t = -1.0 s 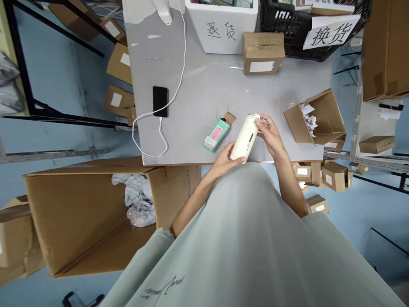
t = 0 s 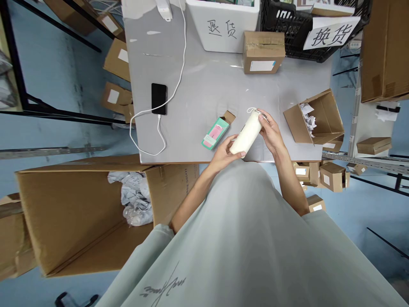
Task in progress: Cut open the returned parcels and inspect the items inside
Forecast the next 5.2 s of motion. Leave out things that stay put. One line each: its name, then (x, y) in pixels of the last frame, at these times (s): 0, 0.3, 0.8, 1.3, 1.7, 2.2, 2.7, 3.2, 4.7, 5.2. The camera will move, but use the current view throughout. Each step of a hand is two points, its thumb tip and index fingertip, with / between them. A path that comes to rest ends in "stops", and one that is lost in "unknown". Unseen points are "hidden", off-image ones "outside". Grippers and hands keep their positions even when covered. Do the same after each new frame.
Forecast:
cream thermos bottle: (247, 134) (247, 122) (244, 124) (240, 124) (242, 128) (242, 131) (246, 129) (248, 127) (251, 131) (254, 122)
left hand: (246, 154)/(241, 135) (236, 136)/(240, 128) (240, 137)/(238, 123) (232, 134)/(236, 128) (229, 136)/(242, 136) (241, 146)/(236, 131) (237, 143)/(242, 137) (244, 150)/(239, 132) (223, 145)/(209, 130) (209, 151)/(211, 136)
right hand: (259, 114)/(255, 109) (261, 103)/(255, 99) (252, 104)/(252, 100) (259, 102)/(252, 103) (260, 101)/(247, 106) (254, 109)/(252, 110) (253, 114)/(248, 110) (259, 114)/(254, 109) (261, 117)/(263, 117) (268, 109)/(268, 107)

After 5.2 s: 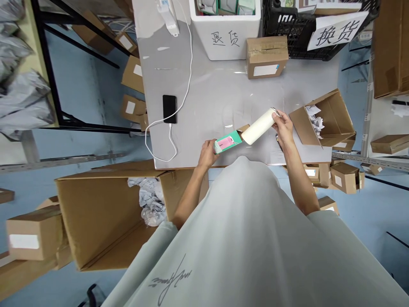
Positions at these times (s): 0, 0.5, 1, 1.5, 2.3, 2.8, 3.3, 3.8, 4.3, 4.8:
cream thermos bottle: (259, 126) (261, 126) (262, 122) (262, 131) (256, 135) (260, 131) (259, 130) (258, 134) hidden hidden
green and pink product box: (227, 142) (229, 143) (231, 142) (231, 143) (238, 142) (241, 143) (241, 143) (240, 146) (241, 151) (235, 151)
left hand: (216, 156)/(218, 141) (215, 157)/(219, 139) (217, 157)/(220, 139) (217, 157)/(220, 140) (224, 155)/(227, 139) (228, 157)/(231, 141) (236, 160)/(231, 144) (235, 162)/(230, 146) (237, 166)/(232, 150) (232, 166)/(230, 148)
right hand: (273, 113)/(273, 110) (272, 114)/(275, 111) (277, 114)/(279, 116) (275, 122)/(281, 124) (257, 129)/(262, 136) (260, 137)/(266, 130) (267, 134)/(266, 126) (264, 136)/(267, 133) (253, 145)/(259, 148) (258, 152)/(258, 129)

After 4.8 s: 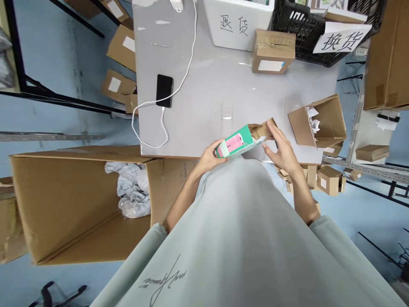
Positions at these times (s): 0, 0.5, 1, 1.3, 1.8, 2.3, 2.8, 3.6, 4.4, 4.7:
green and pink product box: (235, 142) (233, 142) (238, 142) (244, 141) (251, 130) stops
left hand: (229, 158)/(228, 140) (226, 157)/(225, 138) (230, 156)/(230, 138) (235, 159)/(234, 137) (233, 140)/(244, 141) (242, 156)/(240, 133) (241, 156)/(241, 136) (243, 151)/(242, 137) (236, 147)/(239, 137) (242, 148)/(241, 136)
right hand: (259, 145)/(261, 122) (279, 130)/(278, 120) (260, 135)/(258, 135) (258, 142)/(257, 125) (272, 113)/(259, 110) (260, 117)/(258, 108) (270, 114)/(261, 108) (265, 117)/(263, 110) (264, 119)/(262, 111) (263, 120)/(264, 111)

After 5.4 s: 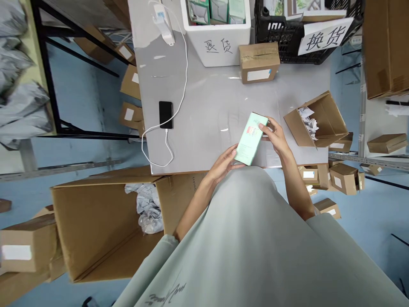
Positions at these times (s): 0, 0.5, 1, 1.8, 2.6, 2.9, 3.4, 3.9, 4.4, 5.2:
green and pink product box: (251, 138) (243, 128) (232, 94) outside outside outside stops
open cardboard box with crumpled paper: (316, 121) (316, 121) (316, 121) (316, 121) (316, 121) (316, 121) (316, 121) (316, 121) (308, 130) (323, 175)
left hand: (238, 152)/(241, 144) (237, 139)/(234, 132) (224, 92)/(220, 88) outside outside outside (237, 89)/(239, 88) (286, 120)/(284, 111) (284, 128)/(287, 121) (303, 176)/(308, 163)
right hand: (259, 124)/(260, 119) (250, 125)/(252, 114) (231, 98)/(233, 85) outside outside outside (249, 88)/(249, 90) (322, 150)/(321, 150) (310, 145)/(308, 143) (312, 191)/(315, 188)

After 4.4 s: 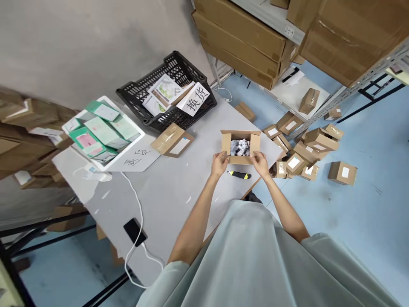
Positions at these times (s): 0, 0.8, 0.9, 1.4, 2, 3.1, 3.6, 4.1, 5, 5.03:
open cardboard box with crumpled paper: (240, 147) (280, 166) (286, 165) (328, 151) (361, 159) hidden hidden hidden hidden hidden
taped cardboard parcel with white label: (173, 141) (173, 141) (173, 141) (173, 141) (173, 141) (173, 141) (173, 141) (173, 138) (198, 194) (199, 196)
left hand: (226, 158)/(225, 152) (267, 181)/(263, 167) (273, 179)/(269, 166) (316, 159)/(312, 149) (327, 156)/(328, 150) (189, 191)/(188, 187) (163, 181)/(163, 177) (173, 155)/(167, 151) (194, 217)/(190, 212) (195, 218)/(190, 214)
right hand: (251, 155)/(253, 152) (286, 185)/(290, 179) (291, 184)/(295, 178) (330, 167)/(332, 166) (372, 174)/(370, 173) (211, 165)/(215, 162) (186, 155)/(192, 150) (178, 138)/(181, 129) (209, 193)/(213, 181) (210, 194)/(214, 182)

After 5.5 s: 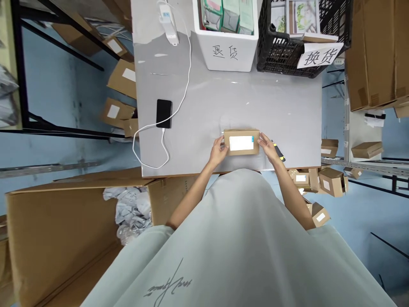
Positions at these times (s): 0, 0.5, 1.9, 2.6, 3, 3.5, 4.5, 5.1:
taped cardboard parcel with white label: (242, 142) (242, 138) (245, 143) (247, 151) (248, 150) (248, 149) (248, 146) (249, 142)
left hand: (228, 146)/(225, 136) (230, 152)/(228, 142) (235, 160)/(232, 149) (238, 160)/(231, 151) (241, 163)/(234, 155) (237, 157)/(233, 150) (235, 152)/(232, 146) (237, 152)/(234, 146)
right hand: (256, 139)/(258, 132) (253, 148)/(254, 143) (261, 156)/(259, 147) (265, 157)/(263, 149) (264, 163)/(262, 154) (265, 153)/(263, 149) (266, 145)/(263, 143) (268, 149)/(264, 147)

